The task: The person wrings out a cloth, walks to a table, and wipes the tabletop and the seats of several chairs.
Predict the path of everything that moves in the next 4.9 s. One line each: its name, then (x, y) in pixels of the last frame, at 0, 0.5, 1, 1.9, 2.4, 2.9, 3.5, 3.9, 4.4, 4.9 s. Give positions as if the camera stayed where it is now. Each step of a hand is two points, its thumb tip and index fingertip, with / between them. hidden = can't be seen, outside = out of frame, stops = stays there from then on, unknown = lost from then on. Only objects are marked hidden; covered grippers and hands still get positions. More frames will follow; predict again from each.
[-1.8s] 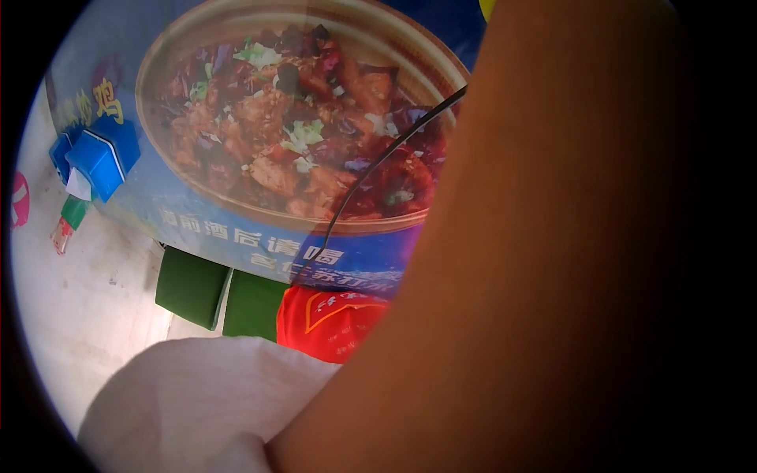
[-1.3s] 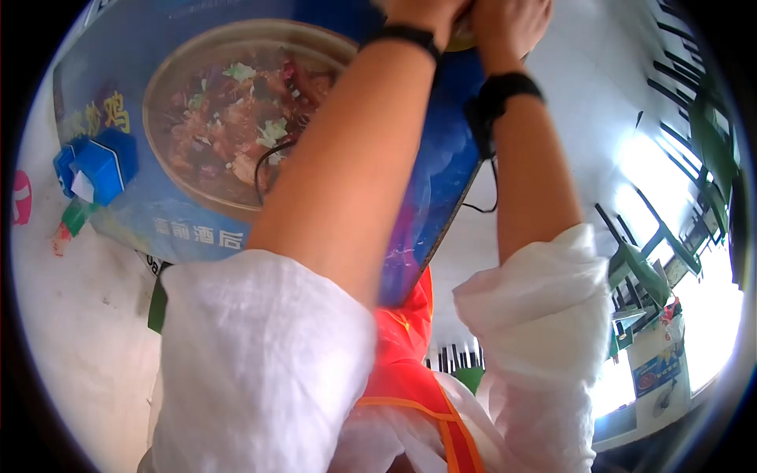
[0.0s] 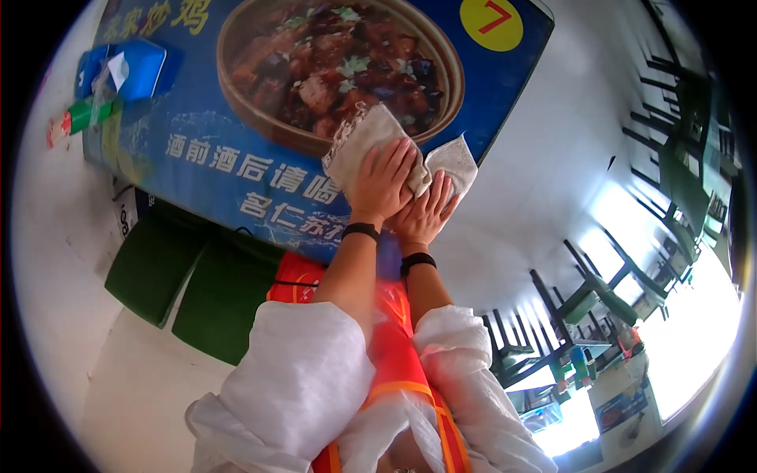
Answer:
off-white cloth: (396, 160) (378, 198) (350, 255) (334, 256) (320, 248) (247, 204) (254, 181) (357, 210) (357, 235) (351, 248)
left hand: (407, 180)/(413, 150) (359, 211)/(353, 186) (324, 255)/(321, 236) (310, 263)/(293, 239) (296, 251)/(283, 227) (227, 213)/(211, 188) (243, 222)/(230, 197) (323, 225)/(316, 200) (322, 244)/(322, 231) (318, 247)/(319, 235)
right hand: (411, 192)/(428, 176) (406, 203)/(425, 181) (384, 284)/(381, 268) (362, 292)/(361, 263) (338, 284)/(336, 259) (269, 223)/(260, 198) (274, 188)/(253, 166) (396, 237)/(399, 204) (393, 258)/(398, 230) (381, 278)/(383, 255)

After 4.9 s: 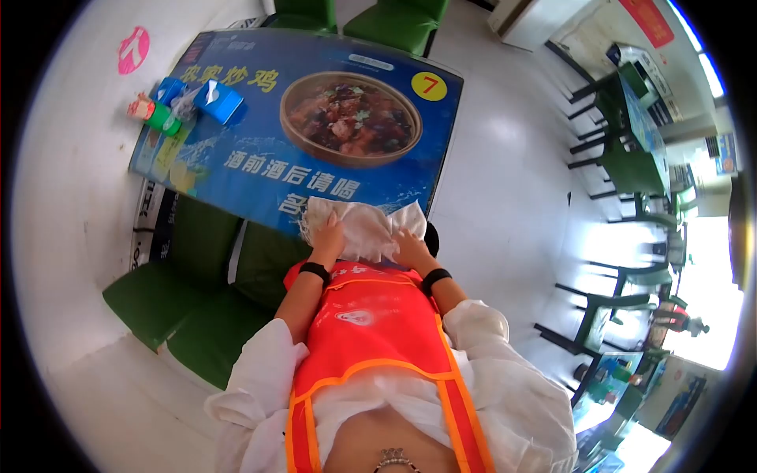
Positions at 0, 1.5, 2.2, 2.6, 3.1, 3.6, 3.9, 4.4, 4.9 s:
off-white cloth: (365, 229) (352, 232) (354, 233) (353, 233) (353, 234) (351, 233) (343, 232) (302, 207) (275, 195)
left hand: (340, 234)/(339, 226) (328, 242)/(325, 225) (328, 245)/(325, 225) (328, 247)/(326, 225) (328, 248)/(325, 226) (324, 249)/(323, 226) (318, 251)/(323, 231) (299, 222)/(300, 205) (271, 218)/(274, 201)
right hand: (392, 251)/(390, 234) (378, 248)/(376, 239) (385, 252)/(384, 230) (386, 253)/(384, 230) (384, 254)/(384, 229) (377, 267)/(378, 261) (348, 257)/(340, 247) (302, 225)/(301, 215) (277, 213)/(281, 190)

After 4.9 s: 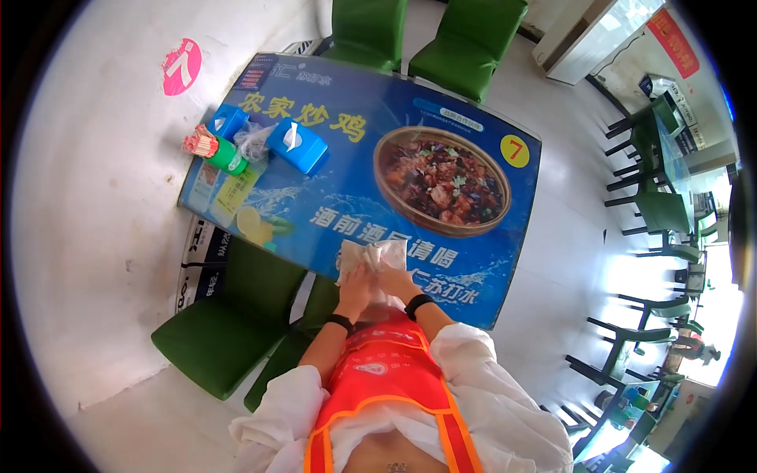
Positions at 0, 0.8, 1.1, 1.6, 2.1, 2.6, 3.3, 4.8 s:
off-white cloth: (373, 260) (411, 271) (404, 265) (389, 237) (393, 219) (391, 218) (379, 212) (344, 177)
left hand: (370, 284)/(372, 267) (397, 282)/(386, 263) (380, 274)/(368, 255) (370, 235)/(340, 222) (370, 222)/(352, 199) (369, 221)/(357, 199) (366, 220)/(356, 201) (330, 188)/(315, 173)
right hand: (374, 278)/(376, 253) (438, 286)/(437, 266) (430, 277)/(437, 253) (424, 230)/(446, 222) (423, 221)/(446, 212) (422, 221)/(442, 211) (388, 217)/(390, 197) (352, 175)/(350, 159)

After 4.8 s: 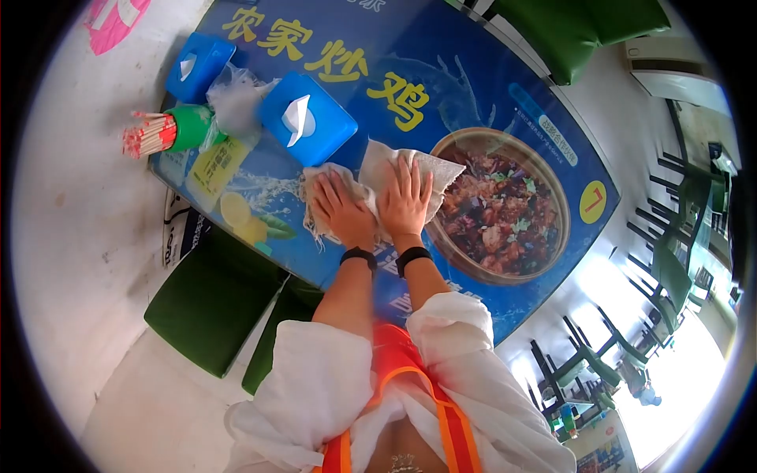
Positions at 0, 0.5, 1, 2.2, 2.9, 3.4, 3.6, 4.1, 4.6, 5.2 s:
off-white cloth: (376, 189) (379, 189) (402, 246) (427, 321) (437, 321) (430, 323) (429, 323) (417, 326) (404, 330) (396, 321)
left hand: (353, 198)/(332, 172) (354, 196)/(334, 173) (390, 240)/(390, 213) (389, 325)/(395, 308) (392, 325)/(393, 316) (389, 323)/(388, 305) (389, 320)/(388, 302) (383, 325)/(377, 305) (358, 317)/(366, 307) (345, 310)/(351, 298)
right hand: (390, 188)/(392, 164) (383, 189)/(391, 162) (399, 265)/(409, 245) (433, 338)/(438, 320) (452, 321)/(471, 308) (447, 328)/(450, 322) (445, 330)/(447, 324) (430, 350)/(442, 317) (423, 356)/(432, 326) (426, 343)/(428, 326)

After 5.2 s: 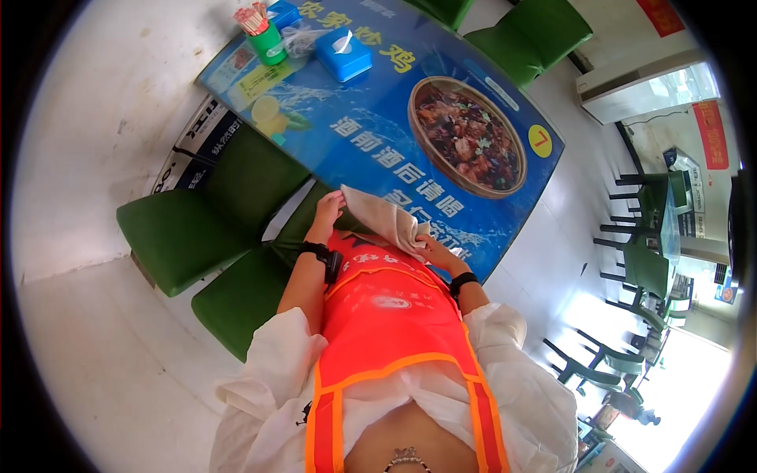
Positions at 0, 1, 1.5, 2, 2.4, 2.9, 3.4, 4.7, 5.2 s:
off-white cloth: (384, 220) (404, 223) (387, 209) (364, 192) (407, 208) (427, 220) (340, 171) (427, 193) (415, 174)
left hand: (338, 196)/(343, 192) (365, 218)/(366, 203) (339, 222)/(342, 202) (347, 218)/(351, 199) (398, 225)/(406, 210) (395, 228)/(402, 213) (329, 180)/(328, 165) (357, 166)/(353, 153) (304, 144)/(286, 141)
right hand: (414, 250)/(414, 239) (430, 234)/(430, 216) (413, 203)/(418, 185) (362, 206)/(357, 183) (428, 221)/(436, 194) (463, 233)/(476, 211) (358, 179)/(348, 157) (467, 200)/(480, 185) (423, 160)/(446, 149)

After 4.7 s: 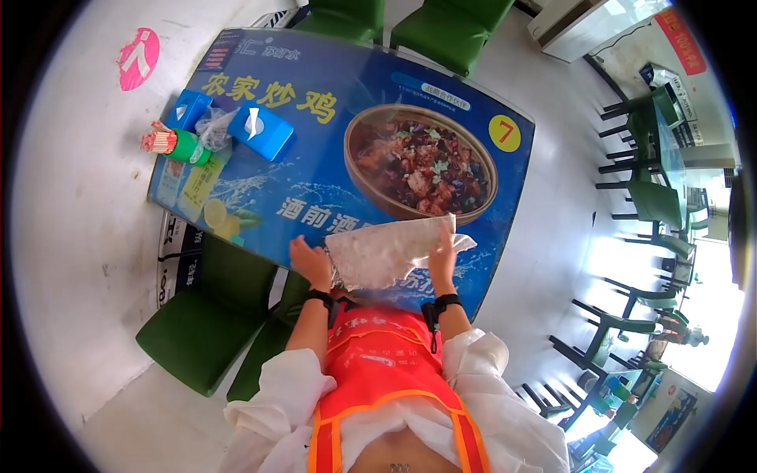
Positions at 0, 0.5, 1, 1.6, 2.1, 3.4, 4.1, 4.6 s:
off-white cloth: (390, 251) (374, 234) (375, 181) (334, 211) (302, 189) (343, 208) (263, 165) (301, 173)
left hand: (315, 246)/(307, 235) (261, 239)/(245, 242) (254, 250)/(262, 254) (271, 265)/(280, 270) (285, 253)/(277, 269) (298, 262)/(294, 273) (282, 260)/(283, 266) (282, 249)/(281, 258)
right hand: (434, 244)/(445, 222) (378, 214)/(397, 194) (382, 156)/(398, 140) (323, 223)/(318, 198) (292, 214)/(281, 197) (342, 195)/(334, 176) (253, 167)/(244, 145) (293, 186)/(285, 160)

